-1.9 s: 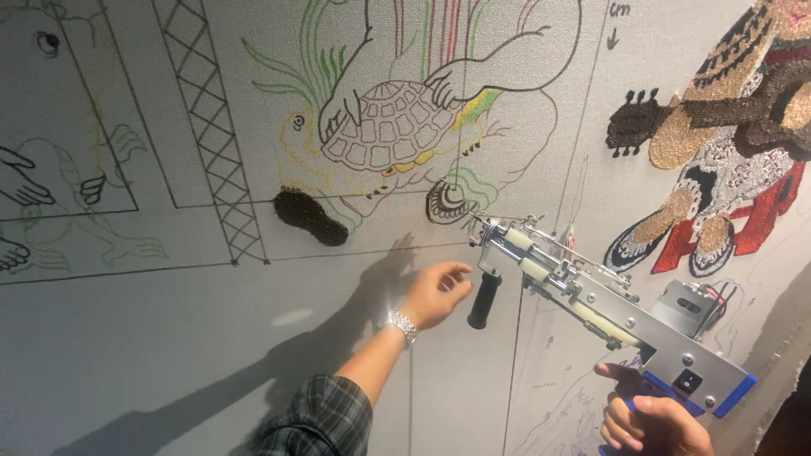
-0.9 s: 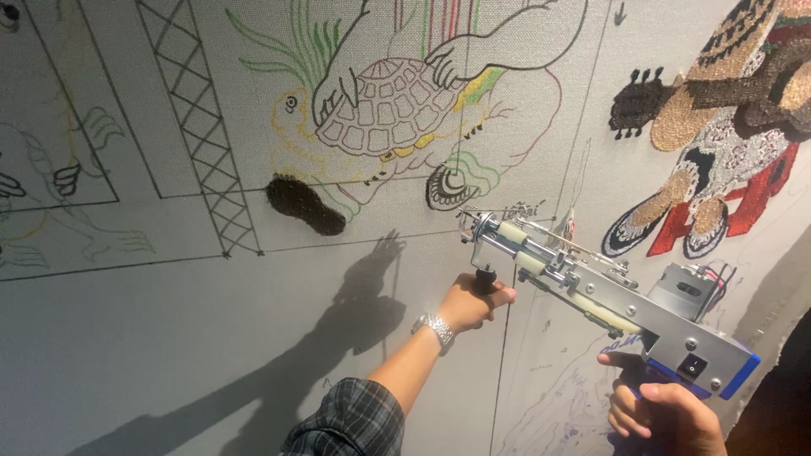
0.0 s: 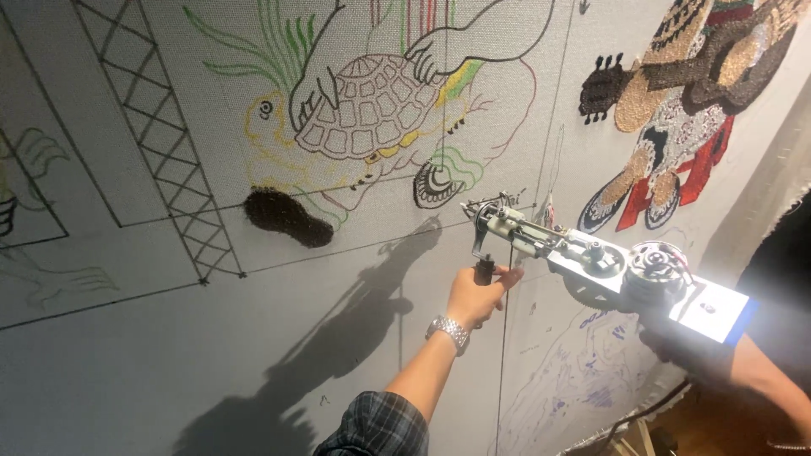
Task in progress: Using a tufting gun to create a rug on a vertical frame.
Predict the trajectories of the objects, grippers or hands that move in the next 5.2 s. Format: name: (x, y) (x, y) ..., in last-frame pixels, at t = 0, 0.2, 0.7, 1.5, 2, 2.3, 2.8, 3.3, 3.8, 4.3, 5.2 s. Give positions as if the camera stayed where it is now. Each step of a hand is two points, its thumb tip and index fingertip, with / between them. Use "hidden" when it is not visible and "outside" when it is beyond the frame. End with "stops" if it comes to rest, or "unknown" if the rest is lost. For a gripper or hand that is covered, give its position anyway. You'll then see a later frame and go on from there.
silver and blue tufting gun: (611, 269) (606, 271) (601, 248) (598, 238) (584, 214) (587, 203) (598, 209) (593, 205) (592, 198) (594, 197) (595, 192)
left hand: (522, 274)/(511, 279) (518, 270)/(508, 275) (516, 246)/(512, 252) (523, 238)/(520, 236) (520, 220)/(507, 227) (514, 218)/(503, 222) (519, 217)/(508, 223) (521, 217)/(509, 222) (520, 209)/(508, 215) (519, 207)/(506, 213) (517, 203)/(501, 212)
right hand: (655, 343)/(641, 323) (667, 316)/(654, 293) (666, 307)/(645, 233) (667, 292)/(643, 210) (680, 216)/(629, 172) (663, 187)/(630, 159) (678, 191)/(649, 165) (657, 181)/(636, 167) (652, 176)/(637, 160) (659, 170)/(633, 154) (666, 173)/(641, 153)

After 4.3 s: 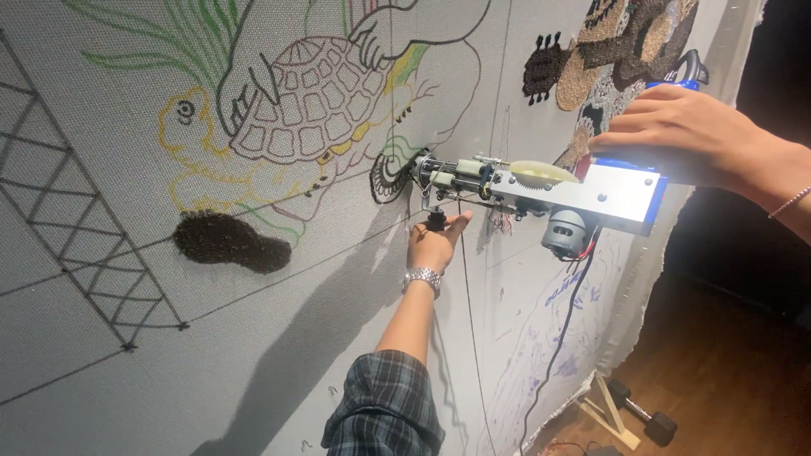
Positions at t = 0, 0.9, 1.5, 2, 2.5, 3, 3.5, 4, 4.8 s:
silver and blue tufting gun: (551, 193) (548, 186) (545, 182) (544, 182) (544, 179) (542, 182) (536, 187) (533, 187) (528, 188)
left hand: (472, 214)/(457, 222) (469, 211)/(452, 222) (467, 210)/(451, 224) (467, 210)/(452, 225) (467, 212)/(453, 227) (467, 215)/(449, 228) (464, 219)/(449, 229) (457, 223)/(440, 236) (457, 220)/(443, 233)
right hand: (618, 156)/(587, 142) (617, 156)/(588, 138) (616, 150)/(580, 132) (619, 147)/(584, 132) (612, 151)/(582, 132) (607, 155)/(578, 138) (602, 161)/(574, 143) (603, 164)/(571, 145) (596, 163)/(568, 149)

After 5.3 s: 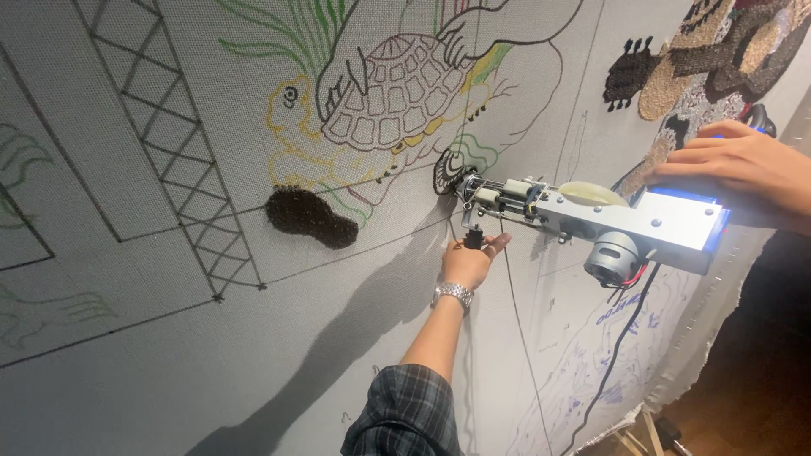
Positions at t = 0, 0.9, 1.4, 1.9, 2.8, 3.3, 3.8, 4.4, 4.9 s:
silver and blue tufting gun: (594, 215) (577, 222) (582, 228) (579, 230) (572, 225) (572, 228) (568, 231) (561, 230) (561, 241)
left hand: (496, 247)/(490, 248) (482, 248)/(480, 250) (489, 250)/(475, 267) (483, 249)/(468, 272) (482, 247)/(466, 264) (481, 248)/(466, 271) (476, 251)/(456, 275) (470, 248)/(447, 269) (462, 254)/(443, 267)
right hand: (681, 195)/(645, 174) (673, 218)/(621, 193) (646, 241)/(627, 215) (644, 242)/(622, 208) (643, 247)/(626, 219) (641, 248)/(617, 207) (633, 255)/(610, 216) (626, 267)/(603, 224) (643, 270)/(622, 227)

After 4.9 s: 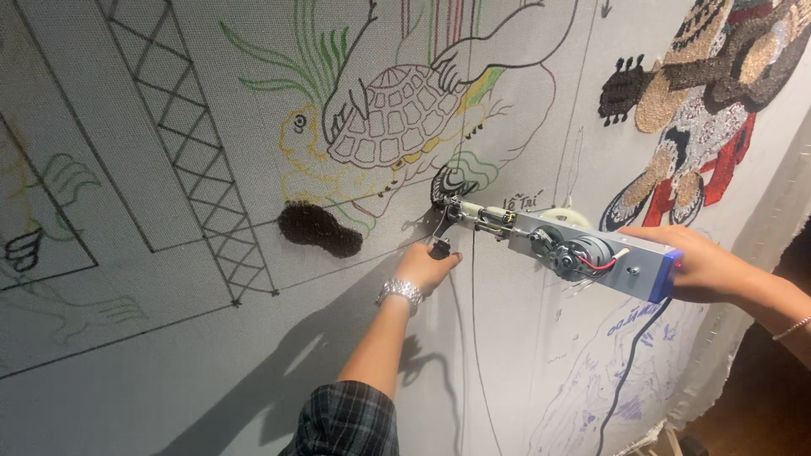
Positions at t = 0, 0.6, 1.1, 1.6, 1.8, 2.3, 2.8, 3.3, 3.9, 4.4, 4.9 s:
silver and blue tufting gun: (559, 244) (554, 247) (549, 248) (547, 248) (548, 248) (547, 251) (547, 251) (545, 255) stops
left hand: (462, 258)/(444, 272) (455, 260)/(438, 274) (451, 259)/(434, 268) (449, 260)/(430, 275) (448, 261)/(429, 273) (446, 264)/(429, 271) (443, 262)/(424, 260) (441, 265)/(422, 265) (439, 264)/(420, 266) (439, 264)/(417, 267) (437, 262)/(410, 253)
right hand: (641, 273)/(620, 230) (621, 279)/(602, 240) (613, 284)/(601, 256) (616, 288)/(593, 256) (610, 288)/(597, 264) (619, 297)/(599, 277) (612, 297)/(599, 283) (597, 307)/(592, 290) (585, 308)/(579, 263) (574, 310)/(580, 296) (576, 314)/(582, 303)

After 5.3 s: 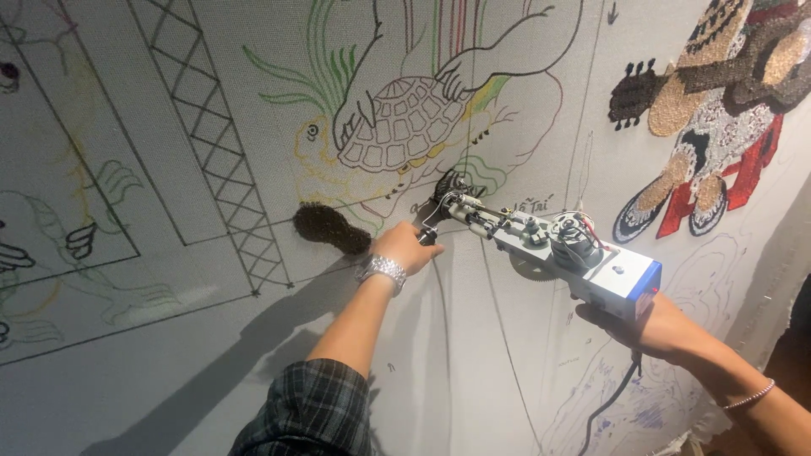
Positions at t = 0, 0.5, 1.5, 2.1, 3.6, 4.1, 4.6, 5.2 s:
silver and blue tufting gun: (555, 250) (556, 245) (559, 238) (554, 238) (554, 236) (553, 233) (557, 227) (557, 226)
left hand: (442, 252)/(421, 251) (444, 247)/(424, 245) (447, 238)/(419, 227) (443, 234)/(416, 223) (439, 230)/(420, 230) (441, 226)/(421, 229) (442, 221)/(422, 219) (443, 219)/(424, 222)
right hand: (580, 309)/(592, 306) (575, 306)/(582, 297) (572, 304)/(571, 294) (563, 305)/(562, 296) (543, 308)/(540, 297) (537, 307)/(535, 298) (537, 296)/(527, 283) (533, 292)/(534, 287)

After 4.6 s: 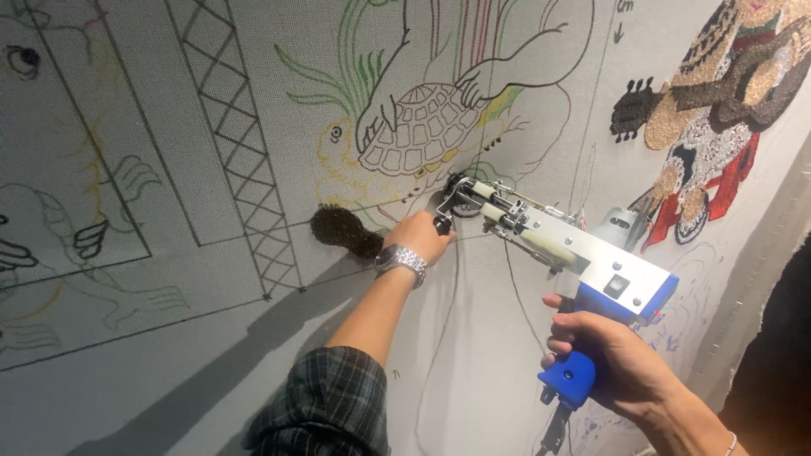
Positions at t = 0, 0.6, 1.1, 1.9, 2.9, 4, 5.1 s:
silver and blue tufting gun: (574, 250) (575, 248) (578, 249) (579, 248) (593, 255) (534, 338) (395, 352)
left hand: (454, 238)/(432, 235) (455, 236)/(435, 238) (457, 234)/(434, 233) (457, 232)/(438, 236) (468, 237)/(448, 239) (454, 363)/(468, 375) (355, 412)/(360, 400)
right hand: (559, 319)/(545, 305) (555, 315)/(554, 309) (557, 319)/(557, 312) (559, 315)/(554, 308) (576, 324)/(562, 312) (627, 378)/(568, 357) (500, 207)/(504, 197)

